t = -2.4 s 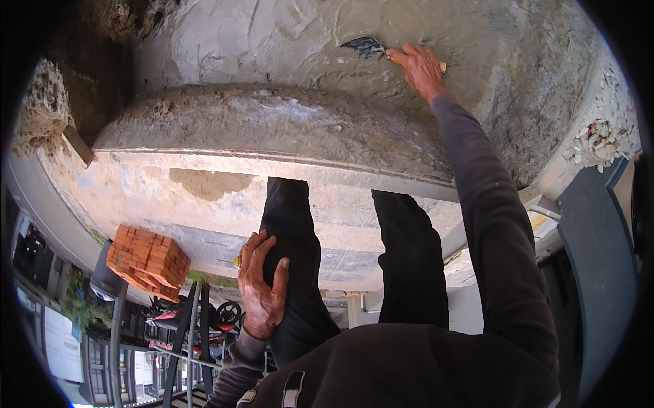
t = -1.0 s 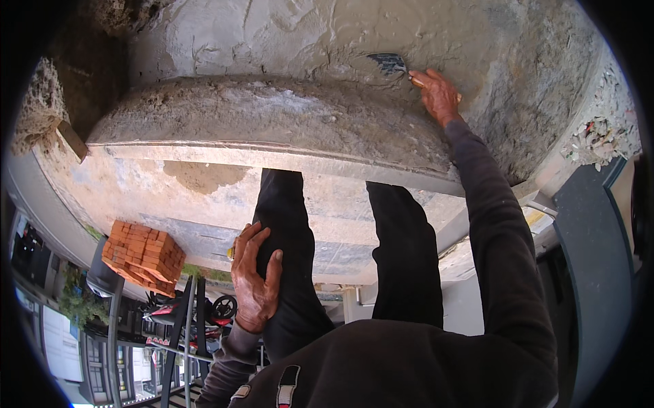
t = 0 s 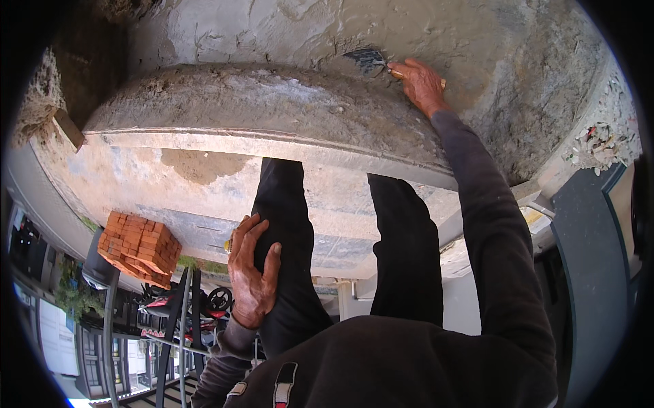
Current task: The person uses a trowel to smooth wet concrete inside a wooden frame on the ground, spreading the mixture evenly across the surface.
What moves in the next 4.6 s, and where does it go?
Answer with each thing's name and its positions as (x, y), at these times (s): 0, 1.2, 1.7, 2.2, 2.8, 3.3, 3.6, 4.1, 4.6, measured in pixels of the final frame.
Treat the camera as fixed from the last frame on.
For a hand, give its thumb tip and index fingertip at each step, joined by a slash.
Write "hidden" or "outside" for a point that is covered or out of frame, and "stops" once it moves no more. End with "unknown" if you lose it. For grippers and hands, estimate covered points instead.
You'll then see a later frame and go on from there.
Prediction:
metal trowel with wooden handle: (372, 60) (364, 67) (394, 71) (360, 49) (390, 66) (413, 46) (377, 63) (404, 44) (401, 45)
right hand: (409, 79)/(393, 63) (404, 84)/(386, 69) (431, 91)/(415, 76) (398, 62)/(380, 48) (427, 87)/(412, 71) (442, 80)/(434, 63) (411, 81)/(399, 67) (434, 74)/(425, 57) (429, 77)/(418, 56)

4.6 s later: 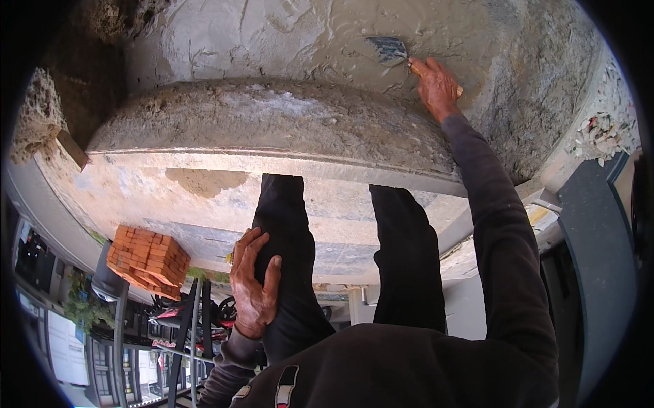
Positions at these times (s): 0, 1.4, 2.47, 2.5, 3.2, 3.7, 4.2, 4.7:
metal trowel with wooden handle: (393, 49) (389, 46) (370, 48) (370, 49) (360, 60) (357, 69) (360, 69) outside
right hand: (424, 79)/(411, 59) (423, 76)/(409, 55) (407, 66)/(389, 51) (406, 66)/(388, 51) (396, 75)/(382, 59) (398, 68)/(380, 61) (407, 79)/(391, 69) (442, 21)/(419, 1)

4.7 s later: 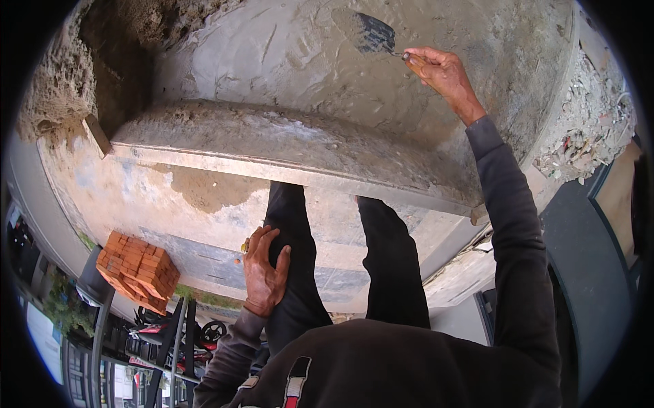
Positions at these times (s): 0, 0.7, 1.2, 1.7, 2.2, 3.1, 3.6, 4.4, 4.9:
metal trowel with wooden handle: (377, 38) (357, 83) (368, 110) (360, 99) (375, 85) (366, 89) (379, 77) (441, 85) (398, 109)
right hand: (423, 68)/(407, 52) (382, 89)/(379, 83) (399, 113)/(390, 107) (387, 108)/(378, 99) (400, 104)/(392, 91) (392, 107)/(386, 93) (401, 101)/(399, 89) (438, 109)/(442, 101) (419, 123)/(416, 119)

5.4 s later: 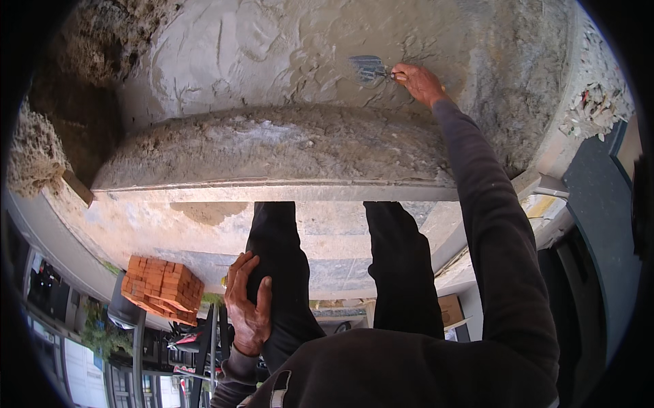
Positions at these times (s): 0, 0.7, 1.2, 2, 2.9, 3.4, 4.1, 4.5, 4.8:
metal trowel with wooden handle: (371, 68) (401, 69) (360, 84) (392, 15) outside outside outside outside (287, 6)
right hand: (407, 78)/(398, 71) (436, 81)/(426, 73) (397, 89)/(386, 83) (411, 45)/(410, 33) (433, 16)/(433, 10) outside outside (286, 18)/(283, 8) (314, 30)/(312, 18)

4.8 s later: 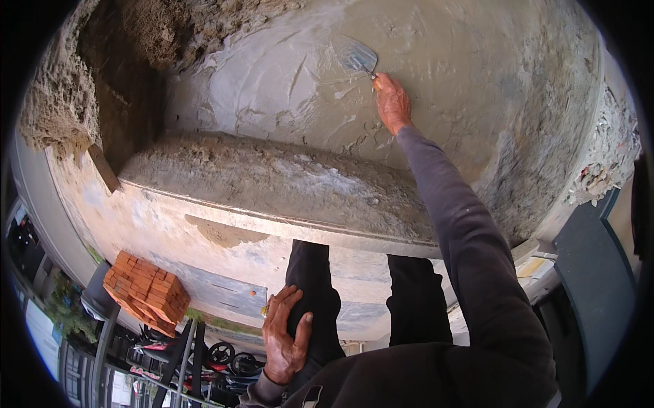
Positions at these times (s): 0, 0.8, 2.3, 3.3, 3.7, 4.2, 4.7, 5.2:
metal trowel with wooden handle: (362, 58) (313, 91) (390, 63) (460, 101) (381, 104) (381, 122) (474, 119) (478, 135)
right hand: (380, 89)/(380, 77) (352, 102)/(342, 93) (406, 93)/(406, 80) (454, 122)/(461, 113) (409, 127)/(402, 114) (416, 137)/(408, 126) (470, 144)/(473, 138) (464, 154)/(464, 156)

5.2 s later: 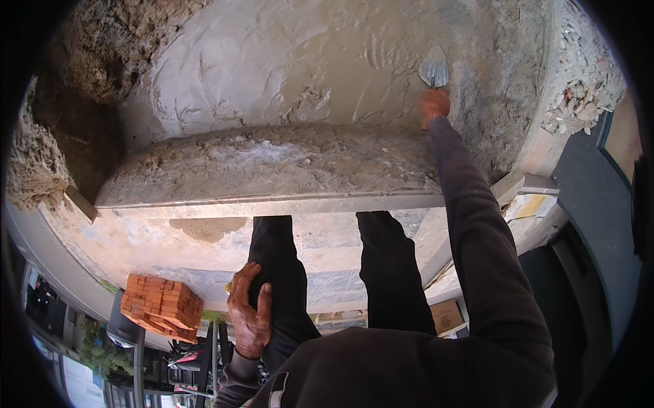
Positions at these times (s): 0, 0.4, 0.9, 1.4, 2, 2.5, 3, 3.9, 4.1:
metal trowel with wooden handle: (434, 71) (389, 48) (399, 48) (423, 61) (406, 81) (438, 86) (425, 95) (423, 103) (417, 92)
left hand: (266, 286)/(258, 270) (265, 287)/(256, 271) (266, 286)/(259, 270) (270, 286)/(262, 270) (275, 286)/(265, 270) (278, 285)/(270, 270) (280, 284)/(271, 269) (282, 282)/(272, 267) (284, 280)/(274, 266)
right hand: (423, 94)/(425, 97) (395, 76)/(401, 66) (405, 72)/(409, 65) (426, 85)/(429, 80) (433, 93)/(433, 89) (461, 92)/(460, 83) (450, 95)/(443, 89) (447, 105)/(440, 98) (448, 113)/(443, 104)

